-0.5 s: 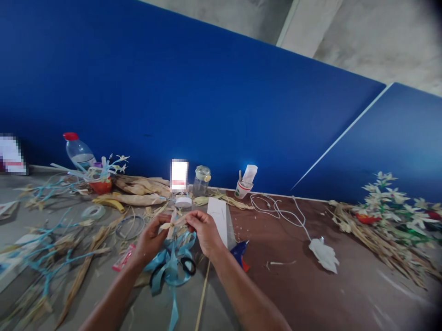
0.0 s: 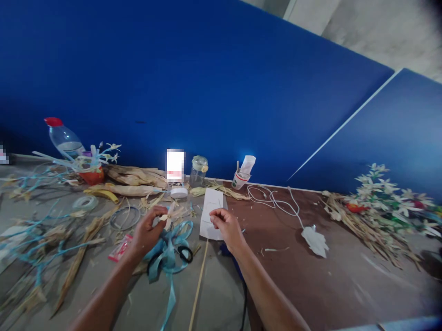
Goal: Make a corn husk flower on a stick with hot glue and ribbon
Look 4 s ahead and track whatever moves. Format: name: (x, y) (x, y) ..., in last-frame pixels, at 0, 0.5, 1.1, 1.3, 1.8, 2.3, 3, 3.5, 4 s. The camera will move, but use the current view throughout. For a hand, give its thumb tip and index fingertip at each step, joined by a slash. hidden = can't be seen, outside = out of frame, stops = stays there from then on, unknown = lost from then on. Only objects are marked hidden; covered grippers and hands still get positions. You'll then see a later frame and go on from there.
pale corn husk flower: (168, 217) (167, 217) (166, 219) (159, 216) (160, 217) (156, 215) (169, 228) stops
left hand: (164, 219)/(167, 215) (164, 220)/(165, 216) (162, 223)/(162, 218) (157, 219)/(156, 216) (157, 220)/(158, 215) (155, 218)/(153, 214) (166, 229)/(166, 225) stops
right hand: (210, 217)/(210, 217) (224, 230)/(220, 232) (208, 246)/(200, 241) (203, 251)/(199, 249) (205, 234)/(199, 231) (188, 211)/(185, 209) (198, 215)/(196, 211) (217, 201)/(212, 198) (226, 254)/(219, 251)

